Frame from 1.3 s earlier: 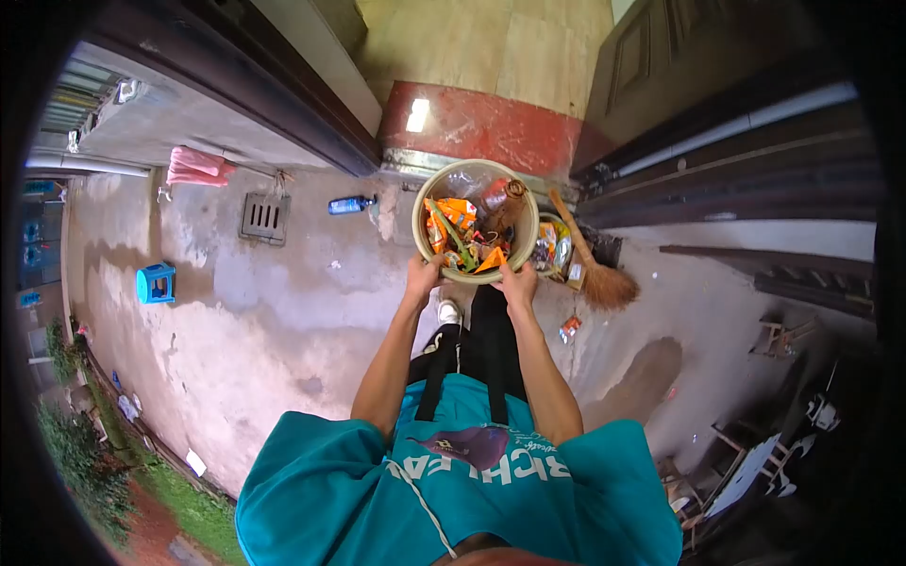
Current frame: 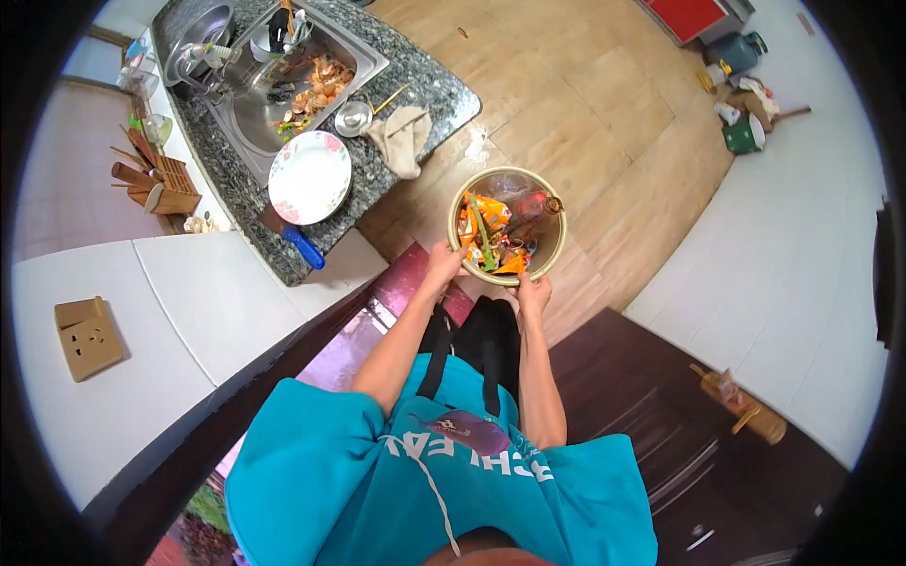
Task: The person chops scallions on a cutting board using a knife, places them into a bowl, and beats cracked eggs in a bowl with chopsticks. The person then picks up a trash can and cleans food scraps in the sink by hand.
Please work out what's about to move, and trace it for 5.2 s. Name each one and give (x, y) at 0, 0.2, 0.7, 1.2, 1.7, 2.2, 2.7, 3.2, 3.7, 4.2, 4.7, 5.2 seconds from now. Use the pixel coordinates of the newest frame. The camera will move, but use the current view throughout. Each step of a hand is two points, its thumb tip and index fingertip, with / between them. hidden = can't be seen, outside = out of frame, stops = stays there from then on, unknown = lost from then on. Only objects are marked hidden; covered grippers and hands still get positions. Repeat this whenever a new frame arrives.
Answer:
round beige trash can: (507, 226) (534, 179) (515, 100) (491, 83) (477, 115) (478, 107) (478, 102) (478, 102) hidden hidden hidden hidden
round metal sink strainer: (354, 117) (354, 117) (354, 117) (354, 117) (354, 117) (354, 117) (354, 117) (342, 121) (322, 79) (315, 97) (309, 109) (308, 116)
left hand: (468, 248)/(469, 240) (501, 199)/(500, 196) (518, 134)/(510, 137) (515, 105)/(505, 110) (503, 133)/(499, 140) (504, 119)/(499, 125) (413, 49)/(411, 54) (335, 110)/(329, 128) (321, 67)/(321, 76) (315, 84)/(310, 96) (316, 101)/(307, 112) (313, 107)/(306, 118)
right hand: (522, 273)/(526, 268) (557, 219)/(560, 216) (558, 107)/(557, 104) (523, 70)/(523, 69) (500, 94)/(502, 94) (500, 88)/(498, 89) (439, 44)/(446, 44) (359, 23)/(364, 23) (321, 35)/(329, 33) (314, 79)/(310, 92) (311, 97)/(303, 110) (307, 111)/(305, 118)

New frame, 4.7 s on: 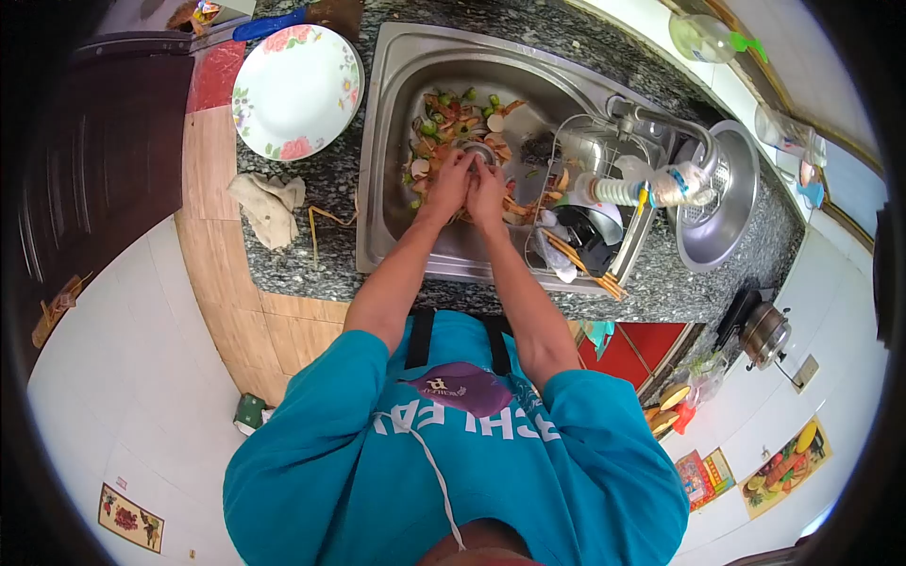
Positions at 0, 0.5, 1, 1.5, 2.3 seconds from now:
round metal sink strainer: (477, 157) (485, 146) (481, 156) (474, 169) (474, 189)
left hand: (467, 173)/(472, 153) (475, 162)/(479, 143) (472, 184)/(475, 159) (473, 192)/(473, 172) (440, 199)/(451, 186)
right hand: (475, 174)/(477, 152) (485, 153)/(484, 142) (481, 164)/(483, 154) (479, 177)/(480, 167) (468, 205)/(476, 185)

